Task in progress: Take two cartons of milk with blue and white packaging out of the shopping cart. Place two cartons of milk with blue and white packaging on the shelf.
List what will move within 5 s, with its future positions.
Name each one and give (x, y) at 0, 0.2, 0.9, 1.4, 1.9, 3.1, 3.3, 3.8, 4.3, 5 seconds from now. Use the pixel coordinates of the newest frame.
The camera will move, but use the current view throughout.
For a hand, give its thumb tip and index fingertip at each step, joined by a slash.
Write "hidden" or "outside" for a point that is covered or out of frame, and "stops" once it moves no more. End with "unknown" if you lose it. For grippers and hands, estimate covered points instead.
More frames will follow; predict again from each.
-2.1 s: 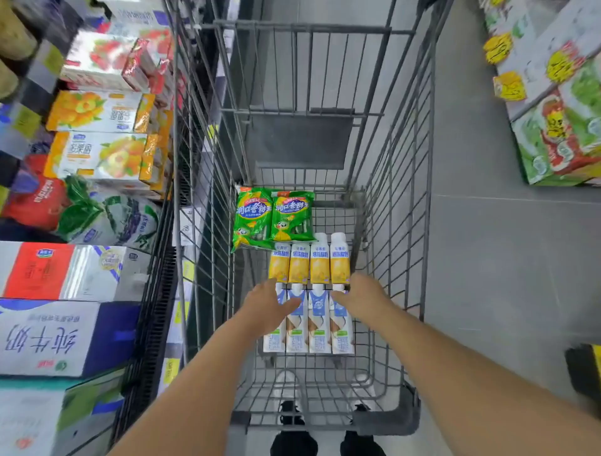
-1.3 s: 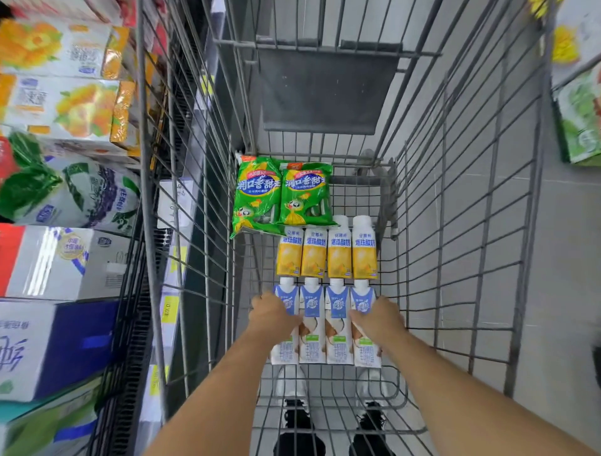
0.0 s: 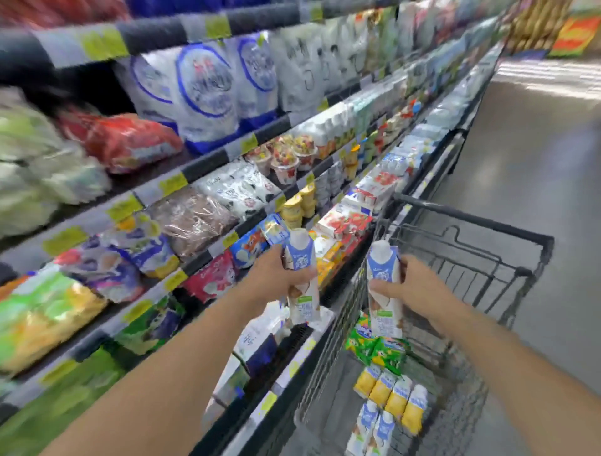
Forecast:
blue and white milk carton: (302, 278) (213, 306) hidden hidden hidden hidden hidden hidden hidden hidden
blue and white milk carton: (384, 289) (308, 293) hidden hidden hidden hidden hidden hidden hidden hidden
left hand: (316, 273)/(306, 261) (230, 293)/(214, 285) unknown
right hand: (366, 284)/(382, 269) (284, 288)/(299, 264) unknown

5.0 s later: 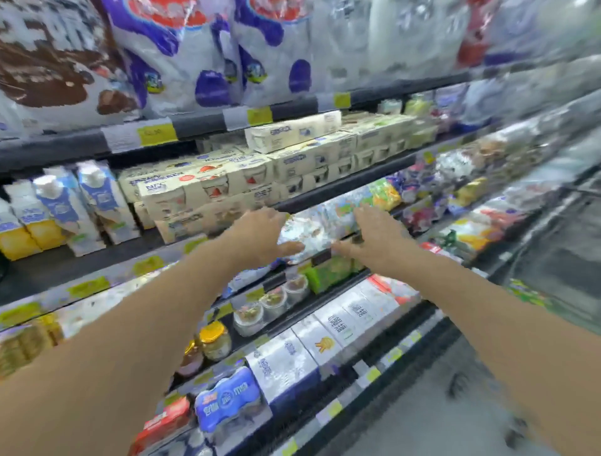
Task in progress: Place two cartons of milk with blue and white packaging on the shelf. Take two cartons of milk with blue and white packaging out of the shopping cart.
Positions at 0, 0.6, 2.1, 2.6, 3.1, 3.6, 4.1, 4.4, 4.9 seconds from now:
blue and white milk carton: hidden (531, 344) (531, 344) (534, 343) (530, 352) (550, 324) (547, 216) (494, 177) (352, 227)
blue and white milk carton: hidden (548, 353) (548, 353) (550, 352) (549, 359) (570, 331) (566, 217) (514, 173) (392, 206)
left hand: (301, 246)/(283, 219) (574, 269)/(551, 232) (576, 309)/(557, 300) (546, 335)/(532, 331) (545, 343)/(527, 344) (558, 318)/(552, 315) (555, 210)/(546, 209) (505, 171)/(481, 171) (357, 216)/(335, 209)
right hand: (327, 240)/(352, 208) outside (595, 309)/(600, 315) (557, 341)/(564, 348) (542, 346)/(557, 355) (561, 320)/(568, 325) (563, 217)/(561, 213) (514, 179)/(508, 166) (395, 218)/(379, 197)

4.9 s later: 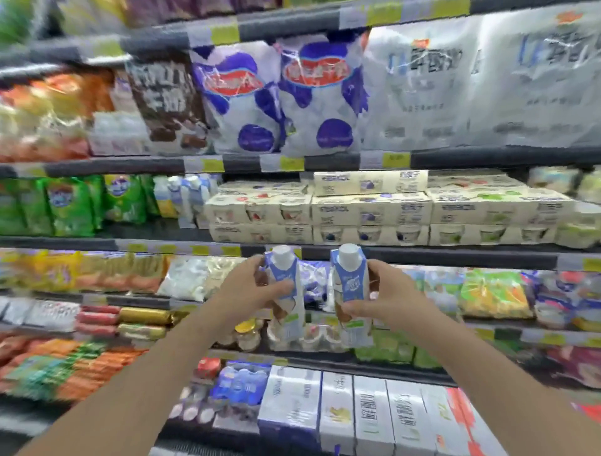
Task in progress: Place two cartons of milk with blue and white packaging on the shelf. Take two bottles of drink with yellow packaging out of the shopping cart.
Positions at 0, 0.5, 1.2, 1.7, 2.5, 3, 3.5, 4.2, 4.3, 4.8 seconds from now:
blue and white milk carton: (285, 293) (130, 268) (150, 211) (155, 207) (159, 208) (157, 206) (157, 206) hidden hidden hidden
blue and white milk carton: (351, 295) (170, 262) (172, 211) (174, 209) (170, 209) (168, 205) (168, 205) hidden hidden hidden
left hand: (292, 285)/(286, 269) (140, 257)/(136, 245) (157, 207)/(153, 199) (165, 210)/(162, 200) (170, 223)/(168, 212) (166, 226)/(164, 217) (164, 237)/(177, 228) outside/(465, 393) outside/(531, 442) outside
right hand: (341, 310)/(348, 279) (159, 275)/(171, 251) (167, 222)/(179, 203) (174, 217)/(190, 201) (174, 214)/(190, 203) (168, 218)/(193, 208) (177, 227)/(204, 221) outside outside outside

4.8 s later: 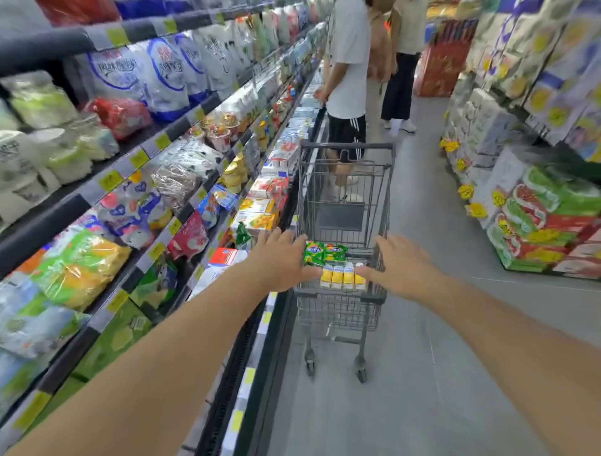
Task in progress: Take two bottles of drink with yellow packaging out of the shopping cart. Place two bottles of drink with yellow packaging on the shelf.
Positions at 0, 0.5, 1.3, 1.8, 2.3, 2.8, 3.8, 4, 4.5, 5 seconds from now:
yellow and white drink bottle: (326, 275) (326, 275) (326, 275) (326, 275) (329, 281) (330, 288) (257, 184) (202, 198) outside hidden
yellow and white drink bottle: (360, 276) (360, 276) (360, 276) (360, 276) (361, 278) (360, 277) (298, 161) (250, 166) outside hidden
left hand: (320, 268)/(304, 233) (354, 226)/(344, 206) (343, 255)/(330, 253) (335, 270)/(324, 274) (333, 271)/(321, 278) (337, 277)/(327, 286) (281, 178)/(261, 179) (228, 190)/(206, 190) outside unknown
right hand: (355, 267)/(378, 237) (376, 225)/(395, 210) (353, 244)/(363, 248) (350, 270)/(359, 272) (354, 273)/(363, 281) (348, 273)/(361, 279) (295, 171)/(295, 157) (250, 181)/(245, 161) outside unknown

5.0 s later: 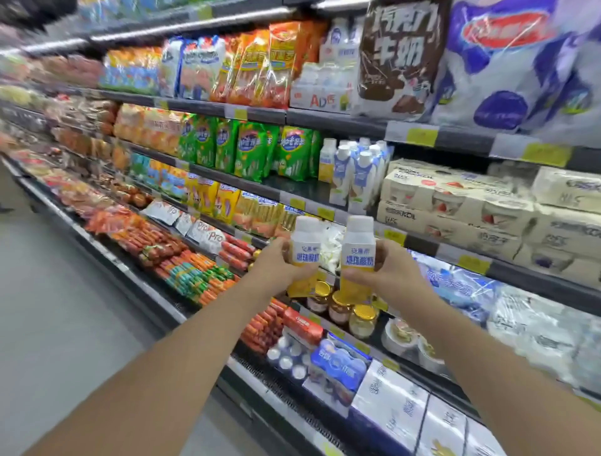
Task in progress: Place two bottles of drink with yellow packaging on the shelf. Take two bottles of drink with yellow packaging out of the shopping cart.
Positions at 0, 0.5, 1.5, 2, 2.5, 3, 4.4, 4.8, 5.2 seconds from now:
yellow and white drink bottle: (304, 257) (284, 189) (294, 163) (304, 163) (310, 161) (313, 162) (309, 163) (309, 163) hidden
yellow and white drink bottle: (358, 260) (318, 188) (314, 167) (319, 167) (326, 166) (326, 164) (325, 167) (325, 167) hidden
left hand: (320, 265)/(305, 250) (295, 196)/(282, 188) (299, 174)/(296, 164) (307, 173)/(306, 162) (312, 171)/(312, 160) (315, 172)/(316, 162) (281, 184)/(284, 171) (323, 234)/(334, 208) (526, 415)/(555, 351)
right hand: (342, 274)/(356, 254) (307, 198)/(318, 183) (305, 171)/(320, 167) (310, 175)/(325, 168) (316, 179)/(332, 172) (305, 180)/(336, 175) (283, 178)/(305, 186) (342, 246)/(391, 232) outside

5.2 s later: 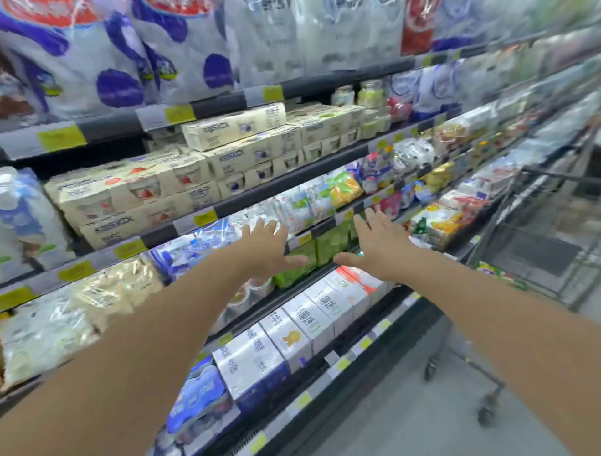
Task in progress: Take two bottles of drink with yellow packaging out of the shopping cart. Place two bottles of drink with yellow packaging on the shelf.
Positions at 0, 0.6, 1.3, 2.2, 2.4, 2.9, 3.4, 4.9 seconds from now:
yellow and white drink bottle: hidden hidden (553, 248) (511, 304) (510, 310) (509, 312) (523, 257) (140, 286)
yellow and white drink bottle: hidden hidden (565, 251) (526, 306) (525, 313) (525, 318) (552, 260) (176, 246)
left hand: (304, 259)/(285, 222) (462, 219)/(452, 197) (562, 244)/(548, 232) (519, 304)/(503, 297) (520, 307)/(504, 306) (522, 310)/(509, 313) (538, 256)/(520, 259) (163, 273)/(127, 281)
right hand: (333, 254)/(357, 210) (487, 231)/(525, 216) (578, 243)/outside (527, 300)/(539, 306) (522, 306)/(529, 311) (516, 308)/(531, 317) (547, 258)/(557, 256) (191, 266)/(176, 230)

